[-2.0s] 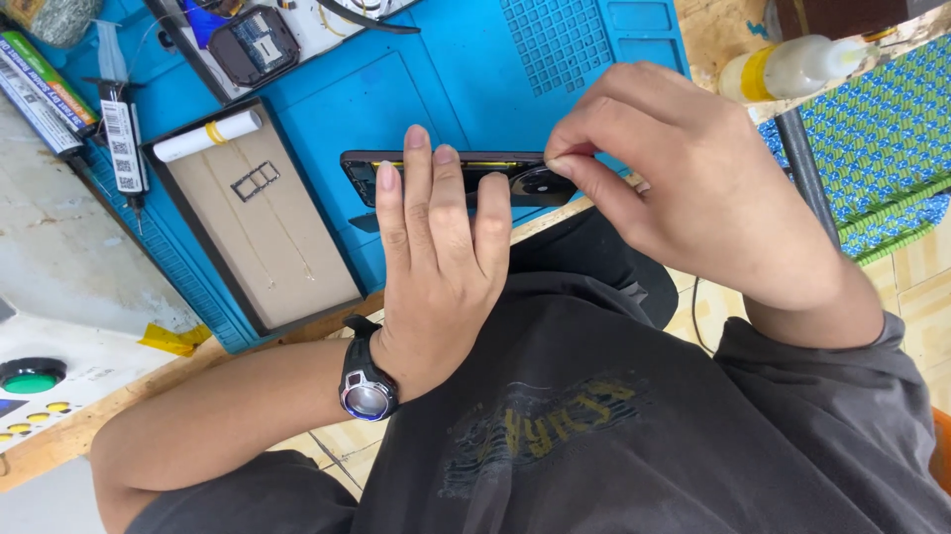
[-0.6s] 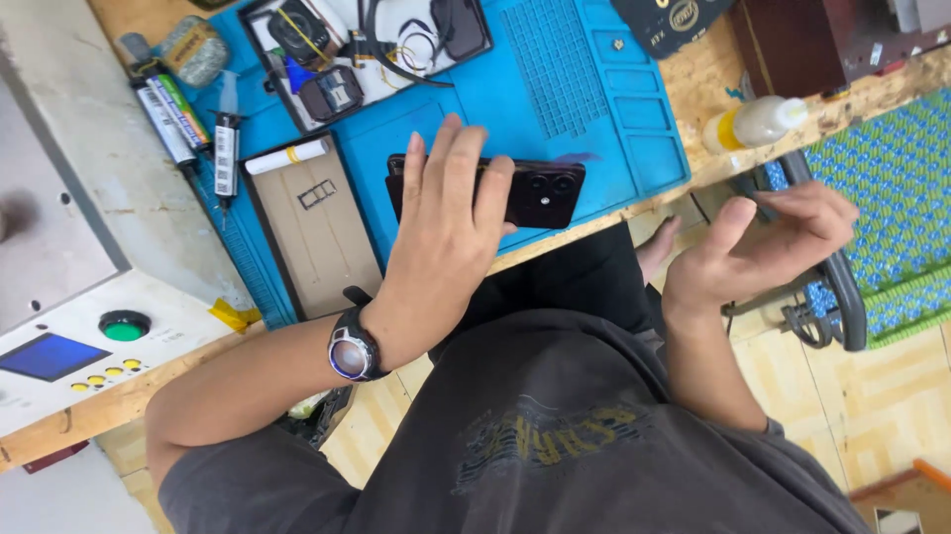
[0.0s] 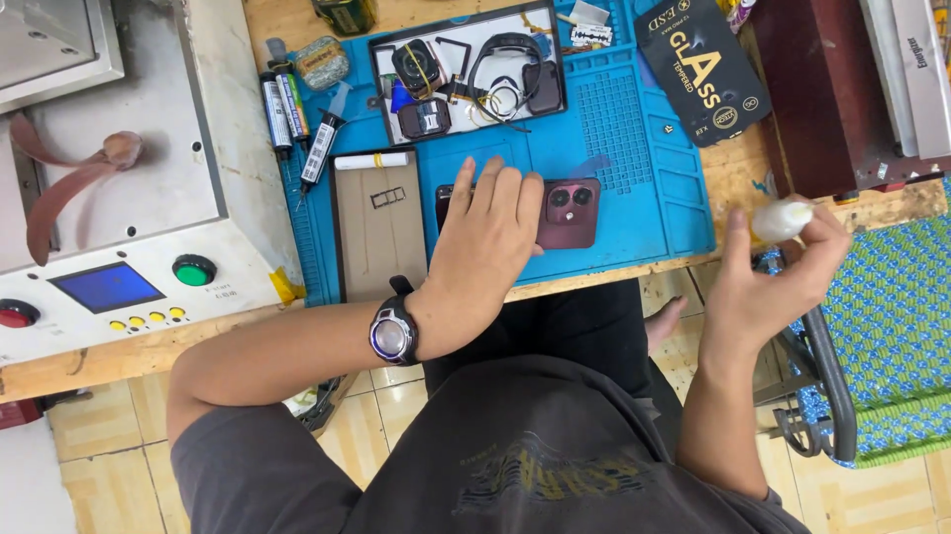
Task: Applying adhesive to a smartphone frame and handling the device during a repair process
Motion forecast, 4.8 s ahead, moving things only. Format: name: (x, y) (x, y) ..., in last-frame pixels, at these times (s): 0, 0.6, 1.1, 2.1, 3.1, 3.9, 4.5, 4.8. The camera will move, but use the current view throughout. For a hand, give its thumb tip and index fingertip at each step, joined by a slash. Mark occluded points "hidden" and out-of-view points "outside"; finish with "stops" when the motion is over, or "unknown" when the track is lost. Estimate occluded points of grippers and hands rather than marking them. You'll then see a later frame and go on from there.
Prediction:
dark maroon smartphone with loose back cover: (517, 215) (517, 216) (520, 218) (519, 220) (525, 222) (531, 230) stops
needle-tip squeeze bottle with yellow tape: (776, 223) (646, 248) (646, 247) (779, 202) stops
left hand: (537, 249)/(532, 189) (526, 206)/(534, 190) (526, 210)/(537, 193) (527, 222)/(552, 184) (547, 234)/(560, 198) (621, 246)/(569, 215) stops
right hand: (737, 206)/(784, 217) (621, 247)/(642, 214) (624, 243)/(637, 216) (704, 243)/(756, 229) (590, 194)/(590, 197) (596, 211)/(598, 213) (597, 214)/(603, 218) (598, 214)/(604, 220)

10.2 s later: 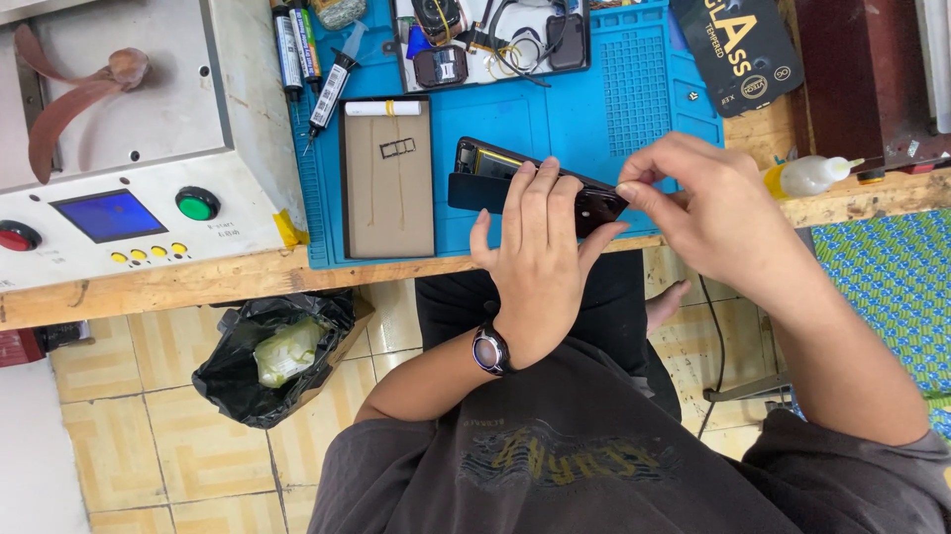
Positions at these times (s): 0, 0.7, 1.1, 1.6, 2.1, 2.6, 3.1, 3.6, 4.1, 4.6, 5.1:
needle-tip squeeze bottle with yellow tape: (802, 177) (802, 177) (802, 177) (802, 177) (802, 177) (802, 177) (802, 177) (802, 177) (802, 177) (802, 177) (784, 184)
right hand: (624, 188)/(627, 189) (620, 191)/(626, 190) (629, 191)/(634, 192) (617, 189)/(620, 188) (619, 189)/(624, 180) (620, 187)/(622, 192) (623, 186)/(626, 190) (616, 191)/(624, 189) (619, 196)/(622, 195) (616, 189)/(617, 155) (781, 207)/(827, 198)

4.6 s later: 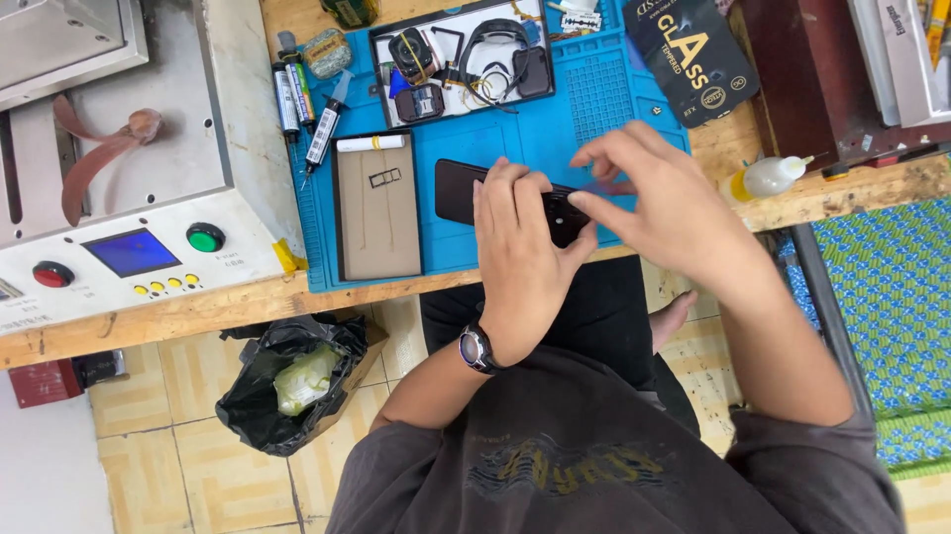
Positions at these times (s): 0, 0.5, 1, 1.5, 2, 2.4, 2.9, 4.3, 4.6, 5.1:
dark maroon smartphone with loose back cover: (514, 202) (506, 200) (506, 199) (506, 202) (504, 204) (501, 193) (512, 184) (504, 181) stops
needle-tip squeeze bottle with yellow tape: (764, 178) (745, 185) (635, 282) (615, 281) (618, 279) (745, 199) (749, 182) stops
thin translucent blue plastic pry film: (597, 188) (590, 180) (588, 180) (590, 191) (590, 194) (593, 189) (596, 183) (577, 181) hidden hidden
left hand: (581, 221)/(547, 192) (589, 221)/(538, 188) (595, 215)/(537, 187) (592, 212)/(538, 194) (593, 215)/(537, 196) (588, 203)/(534, 190) (592, 200)/(548, 177) (585, 194)/(547, 181) stops
right hand: (581, 199)/(579, 168) (746, 207)/(785, 195) (635, 272)/(639, 242) (615, 258)/(600, 253) (619, 253)/(596, 254) (725, 204)/(761, 183) (713, 241)/(722, 239) (577, 175)/(581, 174) stops

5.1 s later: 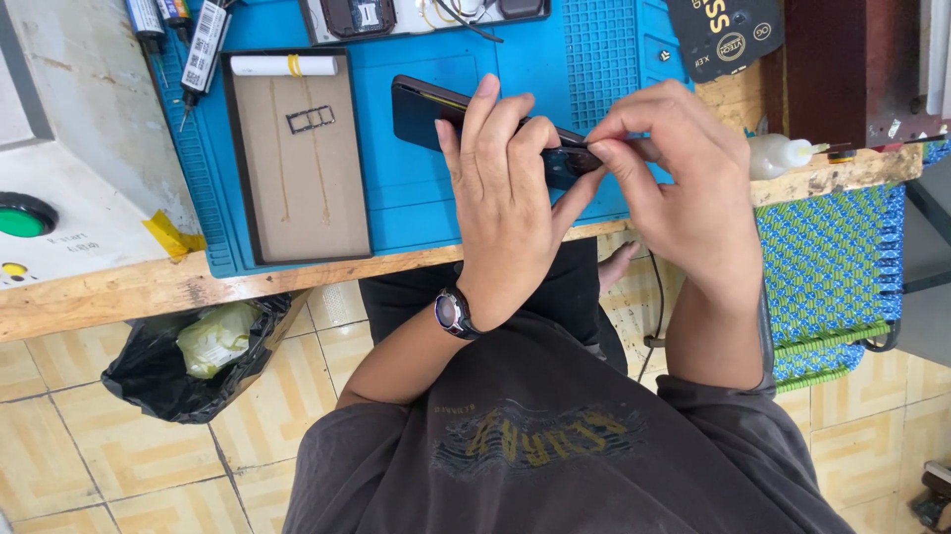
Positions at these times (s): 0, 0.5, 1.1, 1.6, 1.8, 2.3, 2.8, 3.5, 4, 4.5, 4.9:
dark maroon smartphone with loose back cover: (496, 133) (500, 134) (498, 134) (500, 133) (502, 133) (510, 136) (504, 143) stops
left hand: (594, 158)/(551, 137) (599, 160)/(553, 140) (602, 160)/(553, 135) (600, 163)/(558, 134) (605, 161)/(562, 135) (602, 164)/(563, 142) (599, 162)/(555, 145) (600, 162)/(560, 151) (605, 165)/(560, 154) stops
right hand: (596, 132)/(600, 141) (612, 131)/(612, 141) (611, 132)/(613, 137) (609, 136)/(611, 141) (613, 131)/(619, 135) (616, 135)/(618, 140) (612, 143)/(612, 144) (619, 147)/(620, 147) (622, 152)/(624, 154) (619, 155)/(623, 163) (622, 152)/(616, 146)

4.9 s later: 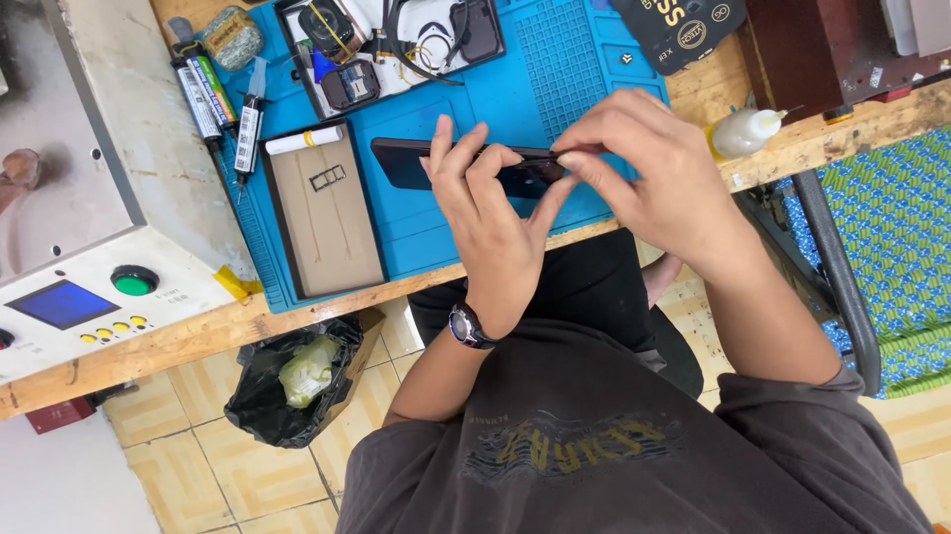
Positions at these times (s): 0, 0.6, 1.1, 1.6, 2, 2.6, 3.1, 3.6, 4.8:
left hand: (567, 172)/(515, 161) (570, 171)/(517, 162) (569, 172)/(514, 165) (570, 169)/(514, 156) (575, 167)/(517, 158) (575, 171)/(517, 160) (576, 166)/(520, 155) (560, 200)/(512, 143) (530, 206)/(484, 142)
right hand: (568, 154)/(563, 149) (583, 147)/(581, 161) (576, 157)/(581, 162) (571, 146)/(572, 156) (578, 141)/(574, 157) (578, 150)/(570, 156) (578, 149)/(573, 159) (576, 145)/(576, 154) (701, 145)/(760, 137)

